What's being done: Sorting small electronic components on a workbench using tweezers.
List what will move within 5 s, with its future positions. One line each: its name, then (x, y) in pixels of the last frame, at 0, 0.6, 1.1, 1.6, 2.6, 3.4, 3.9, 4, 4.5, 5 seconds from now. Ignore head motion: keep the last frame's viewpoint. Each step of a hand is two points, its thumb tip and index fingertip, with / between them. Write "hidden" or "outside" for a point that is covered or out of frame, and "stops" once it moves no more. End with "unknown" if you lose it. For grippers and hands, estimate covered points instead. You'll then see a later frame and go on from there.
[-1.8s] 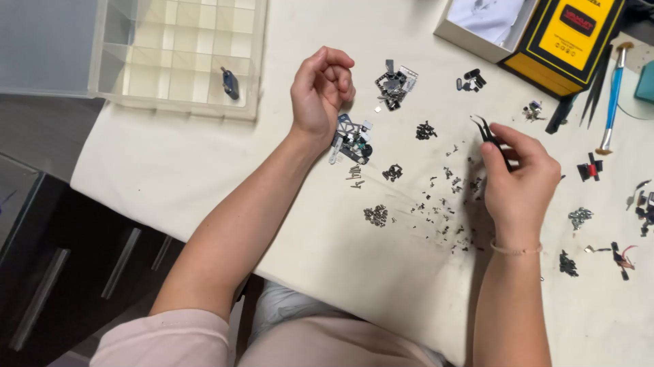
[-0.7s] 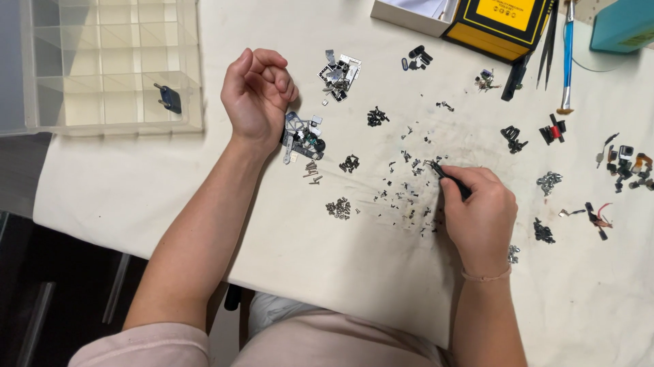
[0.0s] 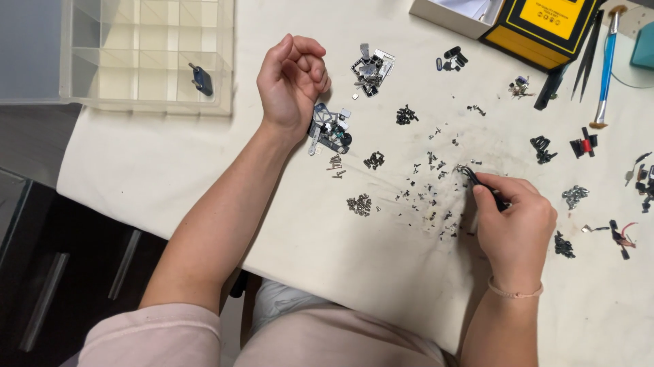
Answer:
black curved tweezers: (484, 188) (469, 182) (409, 204) (400, 208) (368, 181) (397, 206) (471, 181) (465, 179) (466, 178) (550, 268)
right hand: (482, 188)/(478, 177) (470, 184)/(466, 174) (406, 206)/(396, 199) (400, 209)/(388, 202) (371, 182)/(362, 174) (397, 208)/(387, 201) (470, 183)/(465, 169) (465, 181)/(458, 169) (467, 180)/(460, 171) (548, 269)/(550, 259)

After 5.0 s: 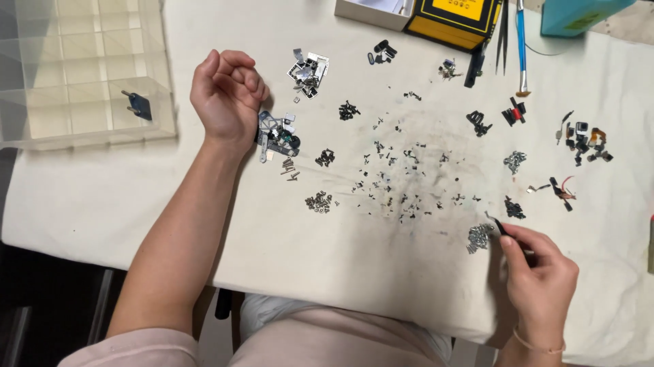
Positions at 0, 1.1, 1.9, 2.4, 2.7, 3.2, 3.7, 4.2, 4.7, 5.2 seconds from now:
black curved tweezers: (508, 236) (439, 222) (422, 220) (373, 194) (348, 171) (426, 223) (429, 223) (446, 230) (484, 247) (501, 255)
right hand: (507, 237)/(507, 228) (432, 223)/(433, 209) (420, 223)/(419, 212) (369, 193)/(366, 182) (344, 170)/(339, 159) (422, 222)/(422, 209) (425, 223)/(424, 211) (444, 228)/(444, 221) (480, 241)/(485, 236) (500, 255)/(504, 245)

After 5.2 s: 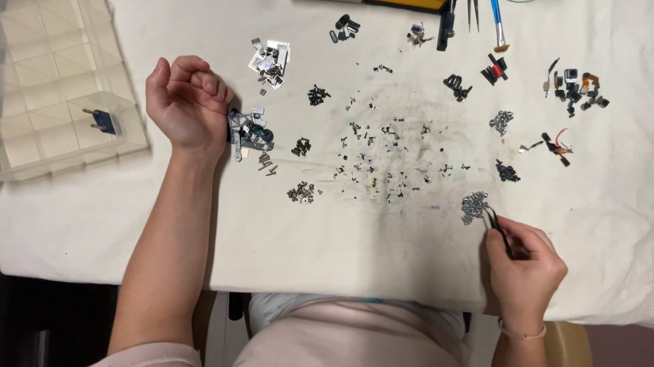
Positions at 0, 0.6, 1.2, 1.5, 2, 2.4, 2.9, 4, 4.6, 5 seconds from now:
black curved tweezers: (500, 230) (426, 216) (425, 216) (424, 215) (371, 152) (374, 122) (392, 163) (379, 159) (370, 164) (332, 168)
left hand: (166, 62)/(201, 70) (164, 63)/(202, 70) (166, 64)/(204, 71) (165, 63)/(203, 71) (167, 65)/(205, 72) (168, 67)/(207, 75) (170, 71)/(209, 79) stops
right hand: (499, 231)/(501, 220) (422, 215)/(419, 204) (422, 215)/(419, 204) (421, 212)/(415, 204) (366, 148)/(360, 141) (368, 122)/(361, 109) (388, 163)/(384, 150) (379, 159)/(373, 148) (365, 162)/(356, 155) (331, 168)/(323, 159)

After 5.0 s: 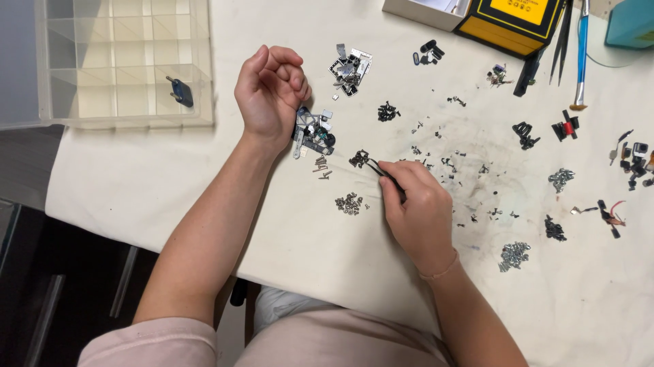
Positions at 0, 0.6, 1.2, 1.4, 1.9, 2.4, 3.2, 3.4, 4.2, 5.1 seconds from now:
black curved tweezers: (388, 177) (485, 173) (487, 173) (486, 174) (444, 149) (410, 126) (538, 232) (493, 242) (498, 243) (443, 155)
right hand: (388, 177)/(381, 166) (488, 174)/(483, 163) (490, 172)/(480, 164) (485, 173)/(482, 162) (444, 151)/(442, 139) (411, 128)/(402, 119) (531, 226)/(533, 214) (480, 236)/(484, 224) (492, 242)/(494, 230) (434, 151)/(429, 145)

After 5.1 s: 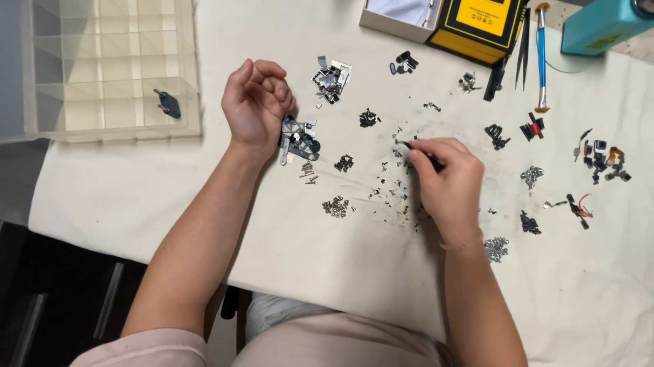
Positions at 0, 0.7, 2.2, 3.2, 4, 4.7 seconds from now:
black curved tweezers: (423, 154) (525, 190) (501, 223) (500, 232) (553, 249) (526, 262)
right hand: (414, 151)/(409, 145) (520, 188)/(533, 174) (497, 222)/(490, 215) (491, 227)/(490, 219) (546, 244)/(549, 238) (517, 259)/(512, 252)

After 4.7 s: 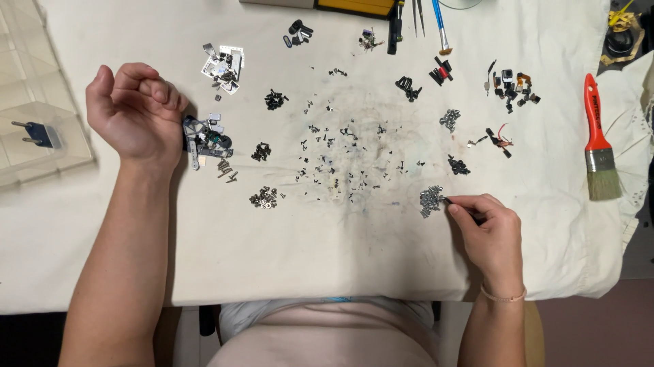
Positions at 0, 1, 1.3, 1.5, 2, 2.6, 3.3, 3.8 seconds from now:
black curved tweezers: (462, 208) (472, 205) (449, 185) (434, 180) (424, 177) (425, 177) (425, 167) (297, 102)
right hand: (453, 207)/(448, 201) (461, 204)/(461, 194) (440, 183)/(439, 174) (426, 176)/(422, 171) (421, 175)/(417, 171) (420, 175)/(419, 170) (418, 166)/(415, 162) (290, 104)/(284, 96)

